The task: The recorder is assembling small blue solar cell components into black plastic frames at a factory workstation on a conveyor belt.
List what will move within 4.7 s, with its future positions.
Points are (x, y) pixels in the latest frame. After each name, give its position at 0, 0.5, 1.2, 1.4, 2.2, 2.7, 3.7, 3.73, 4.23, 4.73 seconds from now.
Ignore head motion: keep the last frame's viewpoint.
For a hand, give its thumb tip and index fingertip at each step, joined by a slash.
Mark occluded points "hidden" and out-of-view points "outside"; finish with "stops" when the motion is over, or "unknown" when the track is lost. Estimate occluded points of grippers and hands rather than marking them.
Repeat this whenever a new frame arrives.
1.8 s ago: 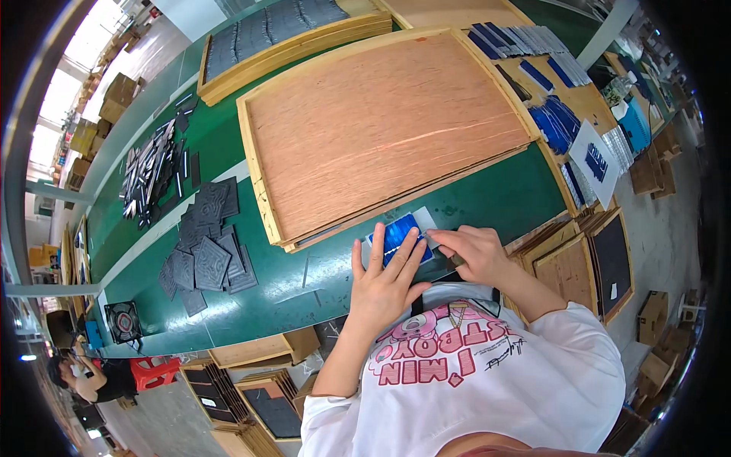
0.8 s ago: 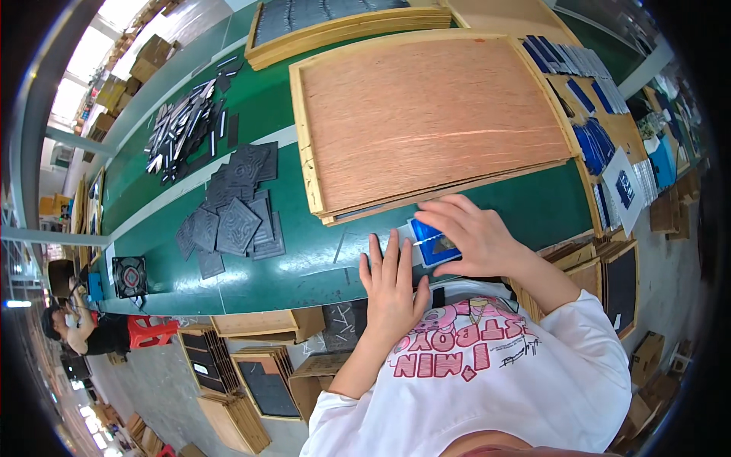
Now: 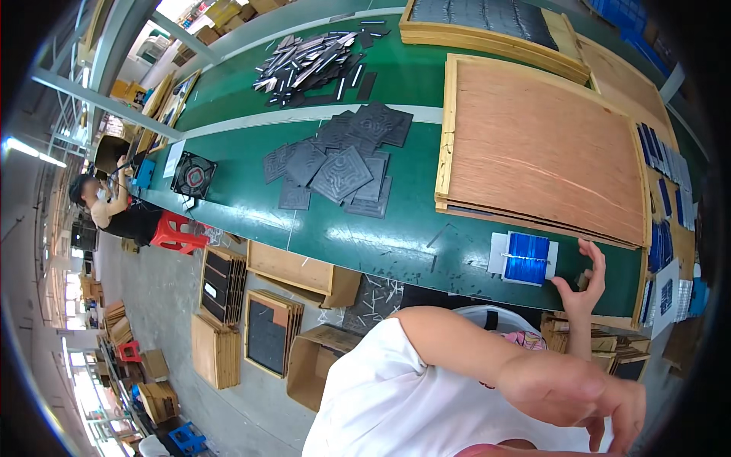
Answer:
black square backing plate: hidden hidden hidden hidden hidden (403, 184) (418, 222) (423, 224) (510, 269) (503, 261)
left hand: (605, 381)/outside (595, 401)/outside (442, 220)/(416, 167) (443, 219)/(422, 174) (388, 144)/(392, 118) (407, 192)/(407, 149) (412, 253)/(407, 192) (420, 257)/(411, 189) (483, 287)/(514, 224) (483, 234)/(515, 227)
right hand: (550, 279)/(588, 242) (563, 269)/(585, 244) (627, 251)/(649, 240) (622, 246)/(644, 240) (621, 235)/(638, 230) (622, 235)/(641, 230) (639, 245)/(660, 235) (633, 246)/(656, 232) (514, 256)/(533, 239) (502, 291)/(517, 274)

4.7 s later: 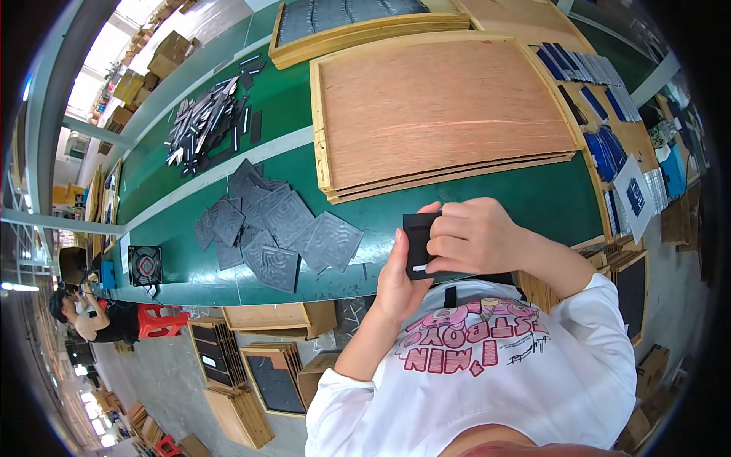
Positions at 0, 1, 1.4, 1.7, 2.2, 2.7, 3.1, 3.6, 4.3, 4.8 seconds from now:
black square backing plate: (425, 244) (382, 227) (381, 226) (409, 224) (432, 228) (434, 230) (433, 232) (433, 231) (436, 230) (434, 220)
blue solar cell string: hidden (451, 233) (455, 233) (456, 226) (442, 226) (443, 228) (440, 227) (440, 227) (441, 228) (435, 220)
small taped blade: hidden (475, 247) (483, 246) (492, 239) (476, 240) (477, 242) (474, 243) (473, 244) (475, 240) (482, 213)
left hand: (390, 229)/(429, 206) (399, 266)/(360, 199) (399, 261)/(360, 197) (427, 261)/(392, 196) (442, 264)/(412, 193) (450, 268)/(418, 195) (452, 266)/(416, 195) (455, 265)/(416, 193) (430, 240)/(415, 195) (435, 238)/(408, 192)
right hand: (435, 273)/(442, 252) (462, 258)/(451, 217) (466, 260)/(455, 216) (464, 258)/(454, 204) (449, 262)/(440, 204) (452, 256)/(439, 204) (456, 251)/(435, 207) (458, 250)/(435, 209) (461, 248)/(437, 202) (456, 231)/(449, 175)

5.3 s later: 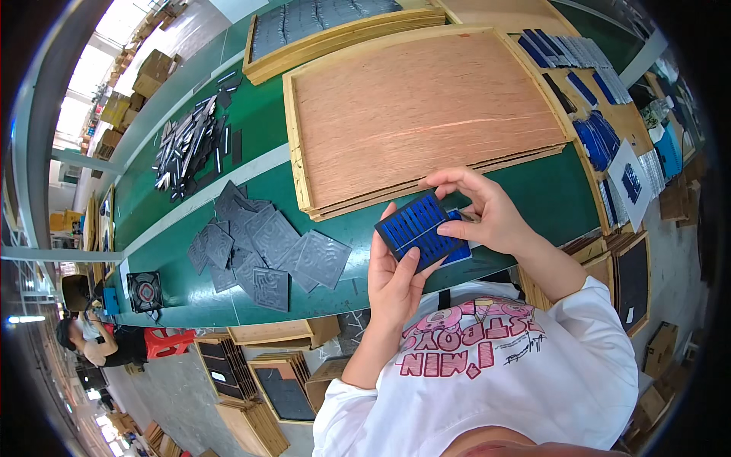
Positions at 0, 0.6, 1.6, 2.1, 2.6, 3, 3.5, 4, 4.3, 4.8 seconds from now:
black square backing plate: (418, 232) (415, 230) (417, 231) (413, 230) (418, 231) (420, 233) (435, 227) (328, 88) (323, 85) (316, 85)
black square backing plate: (324, 259) (324, 259) (324, 259) (324, 259) (324, 259) (324, 259) (324, 259) (326, 257) (312, 274) (337, 258)
blue solar cell string: (419, 232) (416, 230) (417, 232) (415, 230) (420, 231) (420, 233) (434, 227) hidden hidden hidden
small taped blade: (468, 215) (475, 220) (471, 202) (469, 205) hidden hidden hidden (345, 91) (336, 84) (332, 89)
left hand: (417, 248)/(390, 206) (405, 245)/(389, 206) (402, 247)/(392, 204) (392, 245)/(392, 248) (397, 245)/(396, 253) (398, 247)/(399, 253) (404, 242)/(409, 241) (345, 273)/(302, 242) (339, 287)/(283, 254) (357, 300)/(312, 234)
right hand: (441, 234)/(429, 183) (453, 234)/(439, 205) (444, 223)/(435, 192) (443, 222)/(433, 186) (437, 208)/(442, 198) (450, 190)/(457, 180) (437, 285)/(416, 185) (341, 113)/(325, 68) (332, 101)/(320, 59) (322, 105)/(317, 63)

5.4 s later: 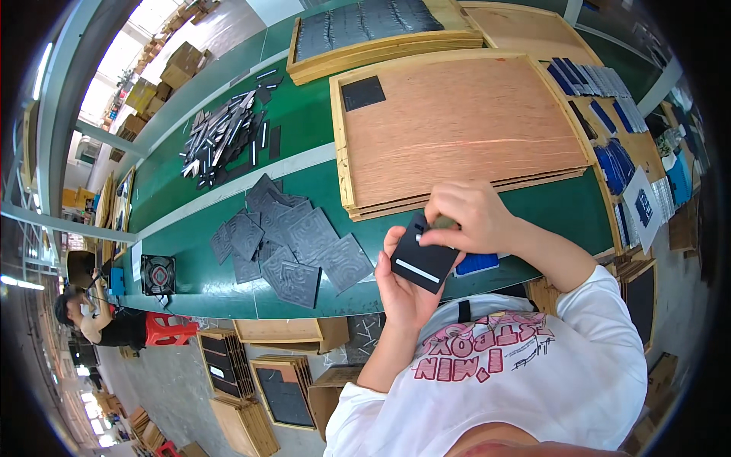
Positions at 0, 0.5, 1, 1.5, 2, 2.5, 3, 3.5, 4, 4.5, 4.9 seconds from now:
black square backing plate: (424, 255) (402, 253) (408, 250) (410, 240) (409, 236) (445, 242) (450, 242) (452, 245) (452, 244) (456, 242) (457, 236)
blue solar cell string: (476, 262) (476, 262) (476, 262) (473, 248) (477, 246) (465, 240) (463, 239) (463, 239) (463, 238) stops
small taped blade: (441, 223) (442, 331) (505, 260) (492, 264) (502, 261) (491, 261) (490, 260) (489, 258) (489, 258) (490, 256) (501, 230)
left hand: (375, 254)/(398, 223) (424, 259)/(375, 210) (440, 267)/(381, 213) (435, 273)/(383, 211) (432, 265)/(383, 214) (465, 274)/(423, 209) (469, 275)/(427, 209) (474, 273)/(429, 210) (474, 275)/(428, 209) (449, 253)/(431, 212) (447, 251)/(427, 209)
right hand: (425, 243)/(438, 222) (438, 341)/(437, 320) (479, 275)/(477, 247) (480, 273)/(470, 235) (484, 274)/(476, 232) (478, 265)/(459, 223) (481, 261)/(457, 223) (475, 264)/(454, 223) (475, 262)/(455, 222) (479, 259)/(457, 221) (474, 250)/(468, 194)

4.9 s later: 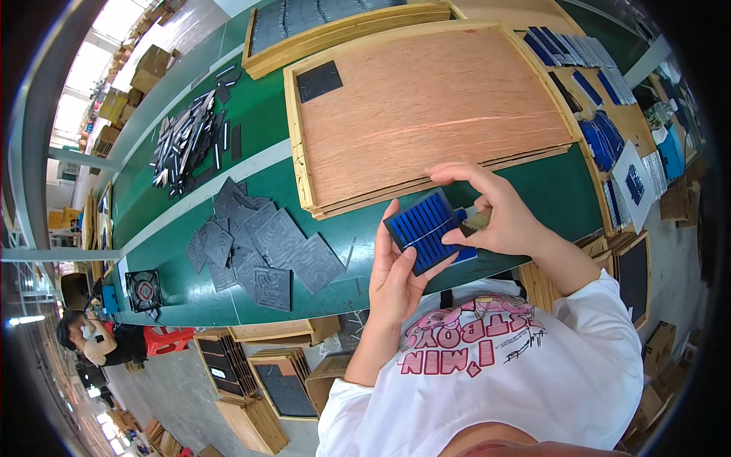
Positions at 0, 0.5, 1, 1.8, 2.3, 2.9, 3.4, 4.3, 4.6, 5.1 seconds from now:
black square backing plate: (425, 232) (424, 232) (425, 231) (422, 230) (420, 232) (347, 118) (325, 100) stops
black square backing plate: (316, 263) (316, 263) (316, 263) (316, 263) (316, 263) (319, 262) (319, 270) (392, 253) (370, 249) (374, 251)
small taped blade: (475, 222) (471, 217) (469, 210) (474, 196) (483, 199) (368, 117) (341, 97) (401, 241) (426, 310) (474, 263)
left hand: (416, 248)/(394, 202) (425, 247)/(392, 204) (420, 245)/(393, 204) (408, 244)/(391, 202) (393, 246)/(393, 244) (337, 283)/(299, 243) (346, 283)/(288, 245) (338, 263)/(380, 210) (371, 265)/(358, 208) (417, 263)/(349, 211)
right hand: (446, 244)/(435, 184) (443, 237)/(431, 183) (443, 231)/(433, 179) (449, 222)/(438, 188) (456, 234)/(434, 176) (368, 145)/(337, 90) (335, 116)/(320, 70) (397, 262)/(407, 239) (418, 328)/(417, 307) (452, 276)/(446, 250)

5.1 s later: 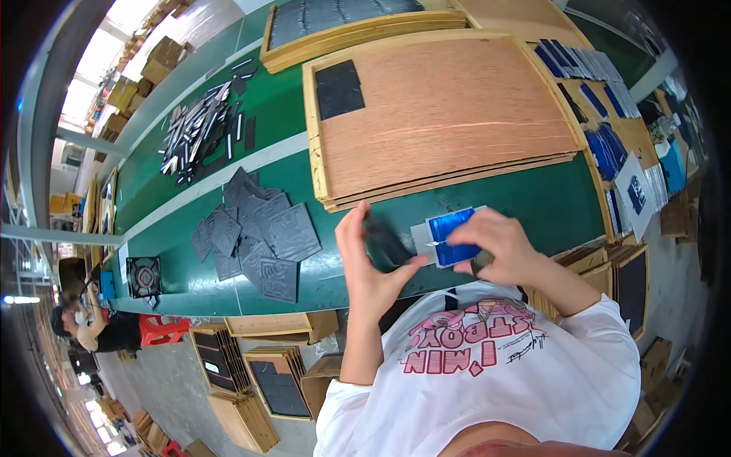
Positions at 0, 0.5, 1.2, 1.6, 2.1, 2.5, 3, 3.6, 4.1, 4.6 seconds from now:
black square backing plate: (386, 242) (387, 232) (416, 228) (427, 233) (428, 233) (431, 234) (432, 235) (431, 235) (431, 234) (437, 231)
blue solar cell string: (453, 238) (455, 238) (457, 233) (440, 232) (438, 231) (439, 231) stops
small taped blade: (481, 262) (477, 253) (488, 249) (473, 248) (470, 249) (469, 249) (467, 250) (468, 249) (469, 247) (475, 240)
left hand: (426, 259)/(363, 203) (411, 267)/(358, 205) (437, 261)/(390, 202) (443, 265)/(399, 200) (451, 266)/(402, 201) (449, 265)/(403, 201) (453, 266)/(404, 201) (453, 266)/(404, 200) (451, 268)/(402, 201) (426, 245)/(405, 201)
right hand: (459, 274)/(454, 247) (465, 262)/(454, 223) (463, 266)/(452, 215) (454, 256)/(438, 213) (459, 250)/(436, 217) (454, 257)/(434, 216) (453, 258)/(431, 217) (453, 258)/(432, 216) (454, 256)/(433, 213) (458, 250)/(439, 204)

